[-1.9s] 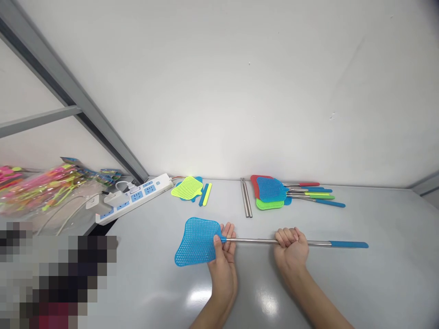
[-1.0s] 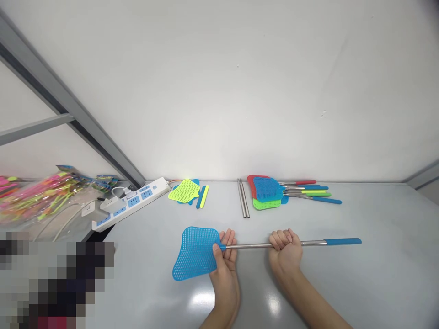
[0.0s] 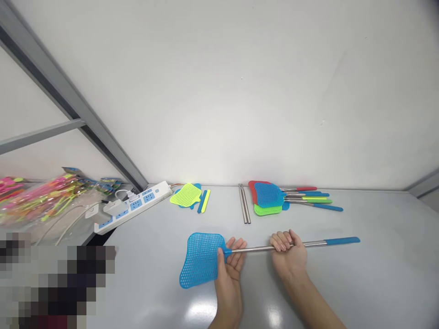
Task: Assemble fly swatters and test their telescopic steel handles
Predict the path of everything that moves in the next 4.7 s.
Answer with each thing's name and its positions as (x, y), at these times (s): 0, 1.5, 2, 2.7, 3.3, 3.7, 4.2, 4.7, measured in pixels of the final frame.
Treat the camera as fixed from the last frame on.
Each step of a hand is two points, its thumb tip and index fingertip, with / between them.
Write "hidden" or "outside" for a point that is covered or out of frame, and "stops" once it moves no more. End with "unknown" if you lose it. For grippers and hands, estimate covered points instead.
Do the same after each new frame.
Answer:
blue fly swatter with telescopic steel handle: (261, 249) (259, 248) (257, 251) (261, 255) (263, 257) stops
left hand: (223, 248)/(234, 240) (222, 245)/(230, 240) (218, 248)/(228, 244) (222, 251)/(234, 247) (224, 251)/(237, 248) (226, 251)/(239, 248) (228, 251)/(241, 249) (229, 252)/(242, 249)
right hand: (289, 230)/(292, 245) (289, 229)/(294, 242) (286, 232)/(290, 246) (291, 236)/(291, 253) (285, 239)/(290, 256) (286, 240)/(289, 256) stops

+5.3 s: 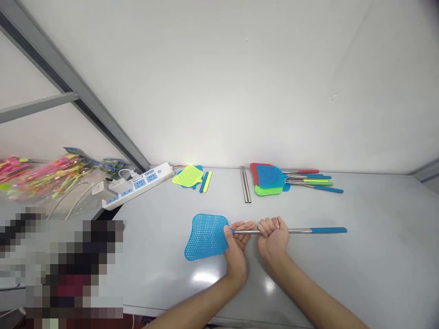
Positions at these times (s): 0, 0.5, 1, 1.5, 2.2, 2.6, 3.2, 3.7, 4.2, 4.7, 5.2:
blue fly swatter with telescopic steel handle: (259, 231) (257, 230) (254, 220) (239, 216) (245, 213) (245, 216) (238, 220) (233, 217) (231, 211) (229, 216) (235, 220)
left hand: (229, 226)/(241, 224) (230, 225)/(242, 224) (238, 225)/(244, 226) (221, 218)/(225, 217) (230, 219)/(233, 212) (228, 219)/(232, 213) (228, 219)/(236, 218) (262, 207)/(273, 211) (260, 206)/(270, 207) (266, 213)/(274, 206) (269, 218)/(274, 209)
right hand: (277, 216)/(277, 230) (275, 215)/(277, 226) (274, 203)/(271, 210) (304, 197)/(303, 203) (328, 205)/(319, 204) (324, 203)/(321, 205) (318, 205)/(315, 202) (311, 198)/(305, 197) (306, 199)/(302, 197) (307, 198)/(304, 200) (313, 200)/(309, 202)

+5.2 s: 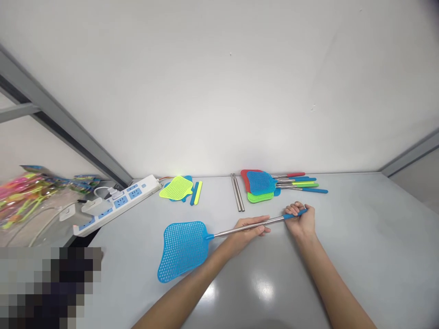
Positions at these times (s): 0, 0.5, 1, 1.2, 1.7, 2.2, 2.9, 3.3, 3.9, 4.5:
blue fly swatter with telescopic steel handle: (230, 232) (231, 244) (252, 235) (254, 231) (258, 234) (255, 236) (249, 238) (246, 237) (245, 235) (244, 234)
left hand: (264, 227)/(268, 216) (269, 233)/(273, 223) (252, 222)/(271, 226) (241, 218)/(267, 223) (254, 225)/(271, 234) (254, 226)/(271, 236) (254, 230)/(258, 247) (255, 225)/(255, 245) (251, 223)/(255, 243) (251, 224)/(255, 243)
right hand: (303, 203)/(300, 206) (304, 203)/(307, 206) (320, 207)/(327, 211) (322, 208)/(329, 211) (325, 209)/(331, 214) (324, 208)/(328, 214) (321, 208)/(323, 216) (318, 209)/(320, 217) (316, 209)/(318, 217) (314, 208)/(315, 216)

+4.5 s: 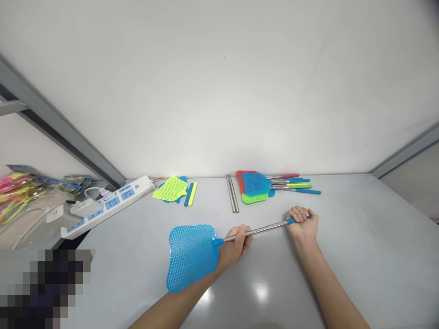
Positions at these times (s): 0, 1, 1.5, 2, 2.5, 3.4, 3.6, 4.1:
blue fly swatter with telescopic steel handle: (238, 236) (231, 234) (230, 235) (227, 236) (225, 236) (229, 241) (230, 237) (244, 224)
left hand: (245, 226)/(249, 245) (244, 221)/(261, 223) (245, 223)/(262, 223) (244, 223)/(262, 224) (244, 223)/(260, 223) (252, 226)/(264, 223) (257, 228)/(265, 224) (242, 217)/(259, 220)
right hand: (307, 210)/(308, 218) (303, 210)/(302, 218) (299, 211)/(299, 219) (294, 212)/(293, 220) (292, 213)/(290, 221) (290, 209)/(290, 216) (290, 210)/(292, 216) (306, 214)/(307, 219)

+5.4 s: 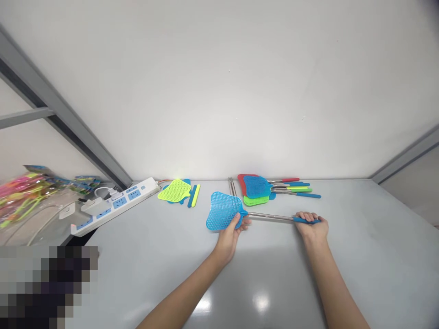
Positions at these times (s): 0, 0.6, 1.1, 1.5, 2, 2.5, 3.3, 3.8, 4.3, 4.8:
blue fly swatter with telescopic steel handle: (261, 215) (253, 214) (252, 214) (244, 214) (246, 214) (246, 214) (246, 215) (246, 215) (257, 214) (265, 223)
left hand: (239, 214)/(243, 212) (234, 213)/(234, 210) (233, 212)/(234, 209) (221, 210)/(231, 208) (230, 212)/(233, 209) (227, 211)/(233, 209) (232, 213)/(234, 209) (228, 211)/(234, 209) (232, 212)/(238, 209) (224, 228)/(230, 222)
right hand: (316, 216)/(317, 219) (310, 214)/(309, 218) (307, 214)/(307, 219) (298, 213)/(300, 218) (299, 213)/(301, 217) (299, 213)/(301, 217) (299, 214)/(301, 218) (300, 212)/(302, 218) (309, 213)/(313, 216) (316, 210)/(322, 214)

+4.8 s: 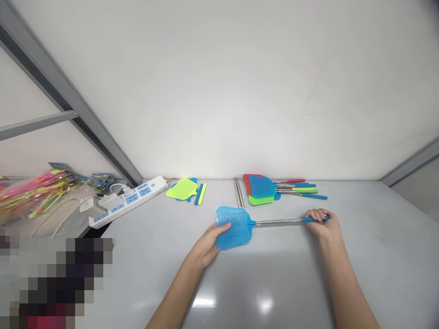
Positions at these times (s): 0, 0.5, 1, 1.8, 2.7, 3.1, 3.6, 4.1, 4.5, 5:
blue fly swatter with telescopic steel handle: (270, 222) (255, 221) (248, 221) (241, 223) (232, 227) (231, 228) (230, 228) stops
left hand: (230, 224)/(235, 220) (231, 242)/(229, 233) (231, 246)/(224, 239) (227, 247)/(220, 241) (223, 247)/(217, 243) (222, 248)/(216, 243) (223, 247)/(216, 242) (222, 247)/(215, 244) stops
right hand: (322, 211)/(327, 215) (302, 161)/(308, 172) (284, 158)/(291, 169) (270, 162)/(275, 173) (251, 170)/(257, 179) (250, 170)/(256, 179) (247, 172)/(253, 181) (246, 172)/(252, 181) stops

